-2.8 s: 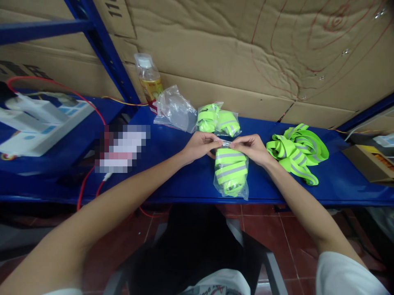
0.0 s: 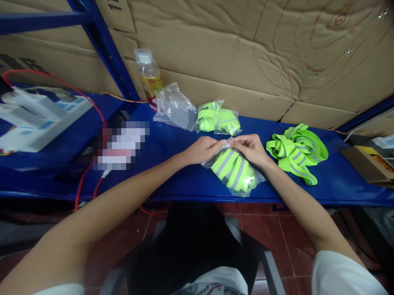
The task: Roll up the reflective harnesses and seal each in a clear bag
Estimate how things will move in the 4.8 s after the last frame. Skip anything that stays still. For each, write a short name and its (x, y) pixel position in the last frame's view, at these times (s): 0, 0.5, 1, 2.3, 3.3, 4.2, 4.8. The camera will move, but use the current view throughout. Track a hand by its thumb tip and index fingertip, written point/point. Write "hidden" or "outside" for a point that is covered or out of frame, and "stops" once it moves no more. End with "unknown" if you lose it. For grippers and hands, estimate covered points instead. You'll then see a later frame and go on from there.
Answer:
clear bag with rolled neon harness: (235, 170) (232, 171) (230, 156) (249, 124) stops
neon reflective harness with black buckle: (293, 156) (293, 156) (293, 156) (293, 156) (295, 155) (243, 151) (229, 151)
bunch of empty clear plastic bags: (175, 108) (175, 108) (175, 108) (186, 92) (182, 102) (177, 100) (177, 100)
left hand: (227, 143)/(211, 155) (226, 144)/(213, 153) (219, 131)/(210, 143) (193, 113)/(203, 108) (189, 129)/(188, 114) (226, 153)/(230, 144) (192, 110)/(189, 116)
right hand: (227, 144)/(226, 145) (227, 142)/(226, 146) (234, 137)/(226, 143) (240, 132)/(245, 122) (266, 140)/(264, 133) (245, 146)/(238, 129) (244, 140)/(254, 147)

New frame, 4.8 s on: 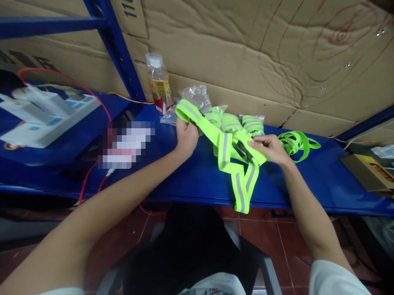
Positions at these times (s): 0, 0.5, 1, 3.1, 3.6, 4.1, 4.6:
neon reflective harness with black buckle: (233, 154) (249, 135) (232, 162) (237, 184) (231, 192) (229, 189) (237, 187)
left hand: (197, 113)/(194, 119) (190, 106)/(198, 111) (233, 152)/(235, 130) (228, 146)/(225, 156) (239, 171)/(242, 165) (234, 163)/(224, 161) (228, 171)/(221, 160)
right hand: (248, 145)/(257, 151) (288, 123)/(260, 123) unknown

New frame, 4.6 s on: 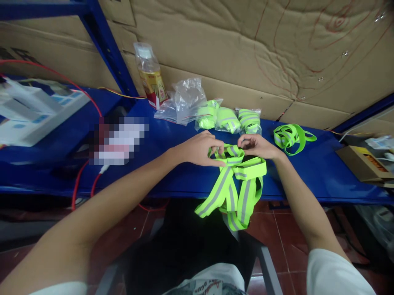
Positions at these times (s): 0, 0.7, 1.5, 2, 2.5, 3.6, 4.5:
neon reflective harness with black buckle: (234, 180) (217, 167) (222, 153) (220, 147) (221, 156) (213, 160) (205, 160)
left hand: (224, 165)/(218, 155) (192, 103)/(188, 112) (178, 89)/(172, 101) (170, 66)/(154, 86) outside/(29, 70) (176, 128)/(174, 120) (166, 123)/(154, 124)
right hand: (239, 156)/(240, 149) (246, 174)/(226, 159) (284, 112)/(260, 132) (262, 124)/(263, 119) (304, 145)/(283, 148) (248, 145)/(260, 147) (242, 143)/(242, 137)

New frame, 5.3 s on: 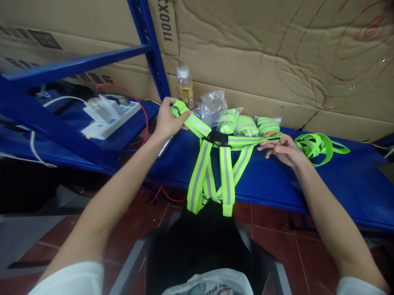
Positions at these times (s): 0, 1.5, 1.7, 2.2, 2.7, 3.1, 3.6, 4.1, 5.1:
neon reflective harness with black buckle: (219, 158) (224, 164) (224, 164) (225, 169) (226, 168) (225, 170) stops
left hand: (191, 112)/(181, 104) (228, 143)/(234, 123) (231, 153)/(239, 125) (228, 156)/(230, 145) (227, 150)/(225, 142) (230, 157)/(230, 148) (237, 153)/(229, 150) (226, 142)/(218, 140) (219, 146)/(225, 143)
right hand: (271, 148)/(265, 138) (232, 138)/(241, 134) (233, 136)/(246, 137) (234, 146)/(247, 144) (237, 147)/(249, 143) (241, 149)/(245, 143) (237, 155)/(234, 149) (232, 155)/(235, 145) (231, 155)/(231, 145)

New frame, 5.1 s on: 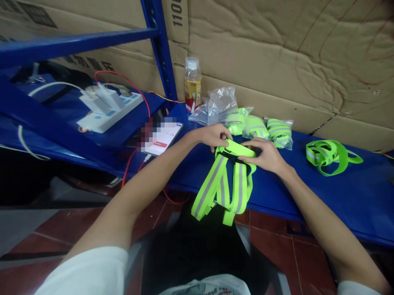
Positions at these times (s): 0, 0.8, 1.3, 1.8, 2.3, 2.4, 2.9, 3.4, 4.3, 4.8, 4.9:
neon reflective harness with black buckle: (229, 174) (230, 176) (236, 176) (239, 176) (239, 176) (238, 175) (239, 175) (239, 174) (235, 175) stops
left hand: (226, 147)/(232, 144) (228, 159)/(236, 148) (234, 158)/(238, 147) (234, 157)/(235, 147) (232, 154)/(233, 144) (231, 152)/(233, 143) (234, 151)/(235, 145) (236, 147)/(243, 138) (233, 151)/(239, 144) (234, 146)/(239, 143) (233, 147)/(239, 143)
right hand: (239, 158)/(240, 147) (239, 157)/(239, 150) (246, 158)/(244, 148) (251, 153)/(244, 148) (245, 158)/(244, 139) (244, 156)/(243, 139) (246, 150)/(245, 138) (247, 151)/(248, 143) (245, 154)/(244, 148) stops

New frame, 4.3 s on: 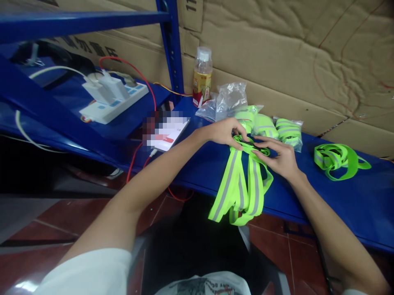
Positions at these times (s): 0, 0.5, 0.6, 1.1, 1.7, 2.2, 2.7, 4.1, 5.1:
neon reflective harness with black buckle: (243, 175) (242, 177) (242, 178) (240, 180) (239, 180) (238, 178) (233, 175) (234, 175) (236, 170)
left hand: (242, 150)/(248, 144) (243, 145)/(248, 143) (242, 146)/(248, 142) (239, 146)/(243, 147) (246, 150)/(244, 149) (245, 152)/(243, 144) (239, 152)/(250, 140) (250, 148)/(251, 147) (239, 162)/(243, 144)
right hand: (254, 154)/(253, 148) (256, 154)/(255, 148) (256, 152)/(254, 146) (256, 155)/(254, 152) (261, 148)/(258, 146) (256, 158)/(256, 149) (254, 159)/(263, 149) (252, 156)/(251, 148) (247, 163)/(250, 151)

